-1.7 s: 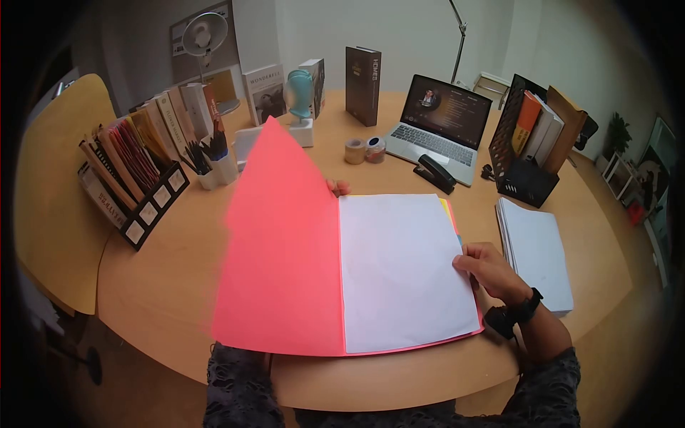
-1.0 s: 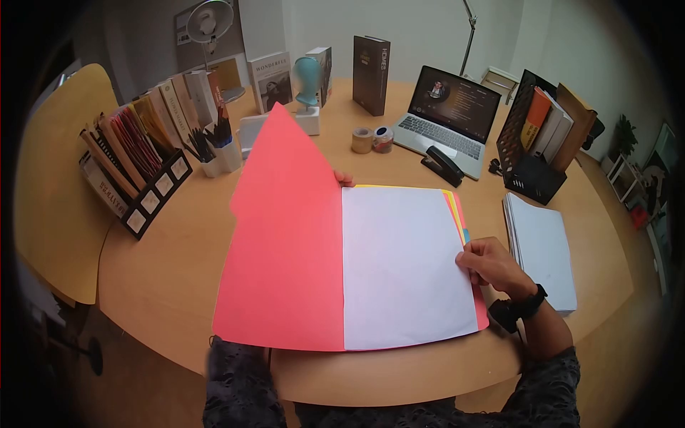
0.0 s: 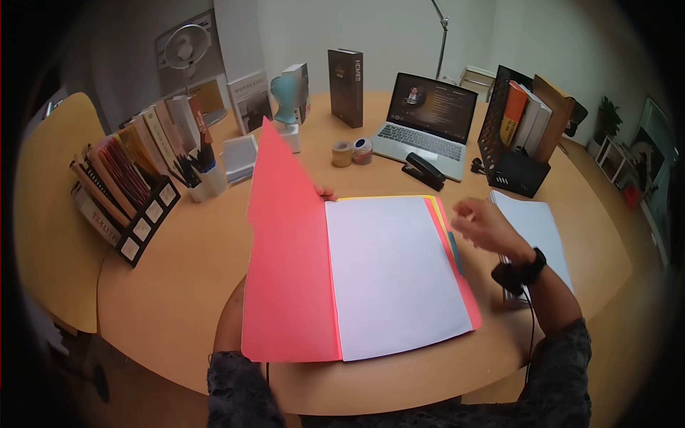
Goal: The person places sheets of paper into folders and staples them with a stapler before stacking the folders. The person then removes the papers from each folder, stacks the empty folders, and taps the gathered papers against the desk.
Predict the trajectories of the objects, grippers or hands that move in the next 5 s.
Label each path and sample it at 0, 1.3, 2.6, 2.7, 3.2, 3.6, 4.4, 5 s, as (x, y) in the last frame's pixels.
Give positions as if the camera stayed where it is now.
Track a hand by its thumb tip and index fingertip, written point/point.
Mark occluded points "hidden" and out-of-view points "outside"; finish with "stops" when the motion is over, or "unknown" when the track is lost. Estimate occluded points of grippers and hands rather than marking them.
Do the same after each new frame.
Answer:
red file folder: (321, 278) (323, 273) (322, 276) (320, 276) (324, 268) (319, 268) (379, 245) (334, 228)
white paper sheets: (394, 276) (394, 276) (394, 276) (394, 276) (399, 271) (397, 264) (442, 266) (401, 291)
black stapler: (424, 171) (381, 185) (372, 200) (376, 190) (432, 176) stops
left hand: (267, 279)/(279, 280) (316, 190)/(328, 193) (322, 190)/(332, 194) (326, 193)/(335, 199) (318, 188)/(328, 195) (318, 189)/(327, 195) (325, 189)/(327, 179) (273, 224)/(284, 217)
right hand: (456, 218)/(459, 220) (398, 186)/(381, 177) (377, 199)/(368, 194) (380, 189)/(374, 185) (446, 170)/(446, 163) (453, 232)/(455, 241) (450, 224)/(454, 228) (466, 208)/(458, 224)

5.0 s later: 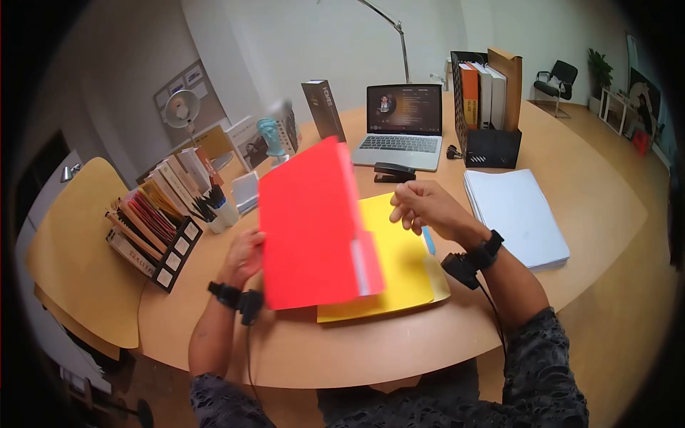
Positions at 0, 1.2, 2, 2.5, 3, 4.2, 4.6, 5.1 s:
red file folder: (312, 230) (236, 275) (203, 287) stops
white paper sheets: (360, 267) (262, 315) hidden hidden hidden hidden hidden hidden
yellow file folder: (398, 259) (398, 259) (363, 246) (318, 259) (320, 261) (317, 262) (300, 258) (312, 261)
white paper sheets: hidden hidden hidden hidden (510, 212) (468, 159) (370, 243) (380, 248)
left hand: (266, 234)/(273, 228) (276, 281)/(275, 258) (333, 214)/(330, 194) (299, 206)/(306, 205) (307, 208)/(315, 207) (302, 212)/(310, 213) (282, 208)/(290, 209) (291, 211)/(299, 212)
right hand: (396, 189)/(398, 205) (418, 179)/(417, 190) (406, 175)/(394, 178) (444, 203)/(451, 188) (478, 232)/(494, 215) (492, 135)/(482, 120) (418, 226)/(409, 222) (410, 225)/(416, 228)

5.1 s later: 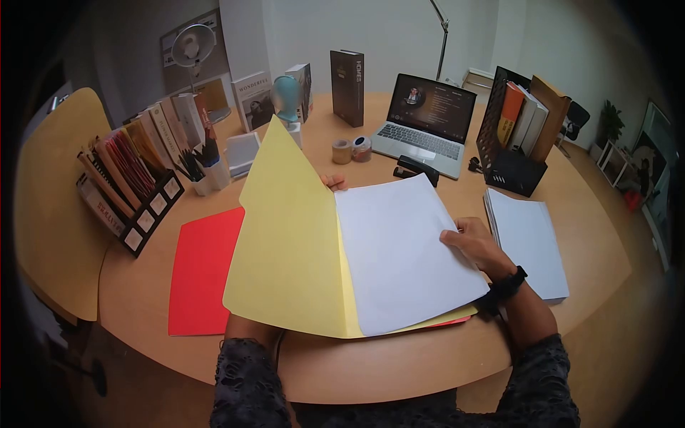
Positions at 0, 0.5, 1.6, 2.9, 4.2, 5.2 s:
left hand: (305, 189)/(313, 193) (308, 187)/(316, 191) (324, 183)/(330, 190) (319, 189)/(329, 191) (301, 195)/(315, 197) (317, 180)/(333, 181)
right hand: (442, 236)/(444, 239) (441, 237)/(439, 247) (443, 235)/(443, 246) (442, 245)/(445, 247) (448, 240)/(453, 231) (417, 339)/(391, 307)

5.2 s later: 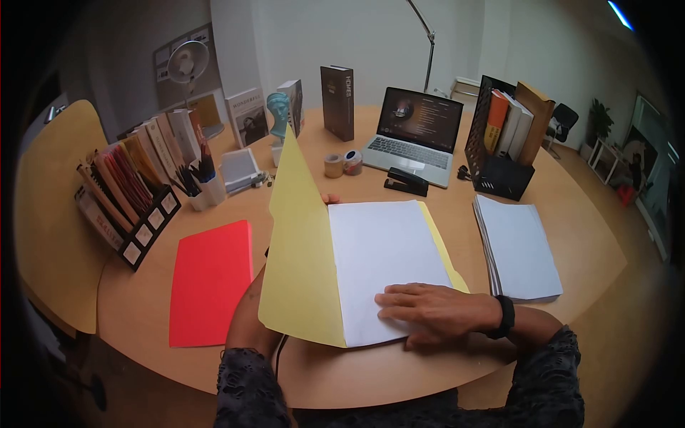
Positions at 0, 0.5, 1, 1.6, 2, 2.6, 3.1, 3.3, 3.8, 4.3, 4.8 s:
black stapler: (407, 182) (407, 182) (395, 178) (375, 193) (372, 202) (366, 209) (409, 174) (417, 179) (423, 182) (429, 184) (429, 184)
yellow file folder: (323, 272) (333, 269) (332, 267) (330, 270) (333, 271) (347, 248) (390, 258) (387, 263) (402, 261) (273, 249) (201, 278)
white paper sheets: (387, 267) (397, 273) (397, 273) (397, 273) (397, 273) (404, 278) hidden hidden hidden hidden hidden
left hand: (311, 193)/(326, 194) (326, 196)/(338, 201) (326, 198)/(337, 200) (322, 198)/(330, 198) (324, 196)/(337, 199) (334, 213)/(335, 205) (333, 204)/(339, 197) (332, 203)/(339, 195) (337, 192)/(342, 185) (216, 241)/(226, 222) (163, 276)/(170, 273)
right hand: (412, 341)/(387, 311) (416, 214)/(411, 191) (404, 181)/(395, 171) (387, 194)/(369, 187) (379, 207)/(363, 197) (374, 212)/(361, 202) (406, 180)/(406, 171) (426, 173)/(431, 161) (440, 224)/(433, 225) (443, 214)/(434, 214) (443, 219)/(434, 218)

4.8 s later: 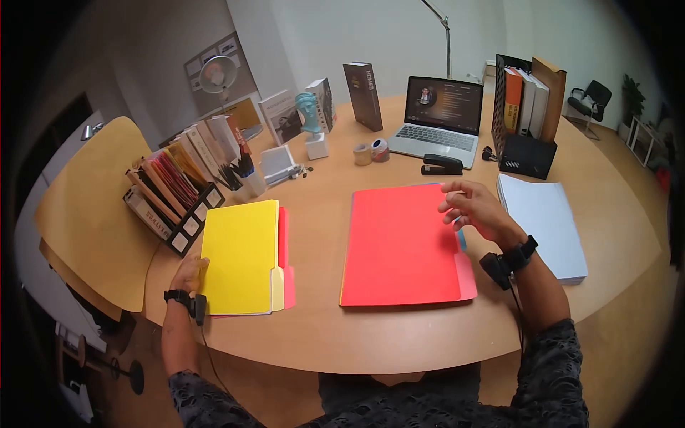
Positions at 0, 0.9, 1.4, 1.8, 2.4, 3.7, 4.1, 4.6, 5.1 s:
yellow file folder: (241, 258) (232, 280) stops
red file folder: (402, 246) (402, 246) (406, 235) (348, 242) stops
left hand: (208, 258)/(214, 255) (355, 224)/(348, 195) (378, 210)/(372, 187) (355, 195)/(359, 181) (345, 186)/(351, 173) (348, 182)/(354, 171) (349, 179)/(354, 168) stops
right hand: (449, 193)/(444, 194) (457, 195)/(453, 194) (456, 171)/(440, 178) (368, 211)/(361, 193) (508, 222)/(521, 212) (514, 230)/(520, 205) (518, 230)/(520, 206) (519, 229)/(517, 205) (522, 222)/(513, 195)

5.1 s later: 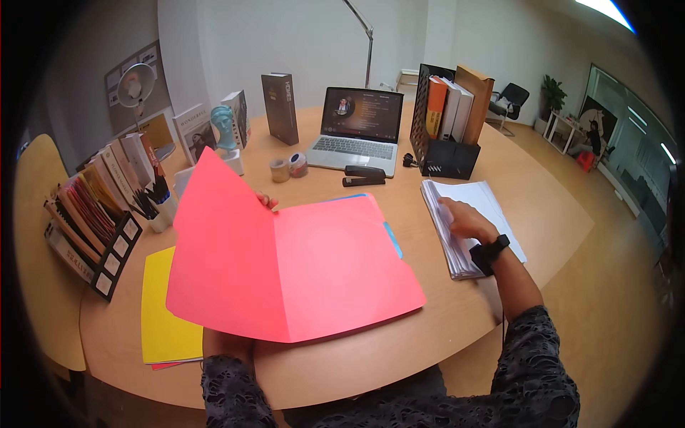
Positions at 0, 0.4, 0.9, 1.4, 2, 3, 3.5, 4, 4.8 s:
white paper sheets: (474, 215) (474, 215) (474, 215) (430, 159) (342, 259) (346, 252) (342, 255) stops
left hand: (268, 196)/(272, 184) (269, 195)/(274, 183) (263, 199)/(268, 188) (251, 212)/(254, 201) (264, 195)/(266, 185) (259, 193)/(262, 189) (265, 199)/(267, 199) stops
right hand: (454, 223)/(442, 198) (447, 230)/(452, 229) (453, 228)/(456, 227) (451, 149)/(453, 151) (381, 236)/(385, 233) (381, 238)/(377, 232) (378, 238)/(377, 234) (380, 237)/(383, 240) (380, 240)/(380, 242)

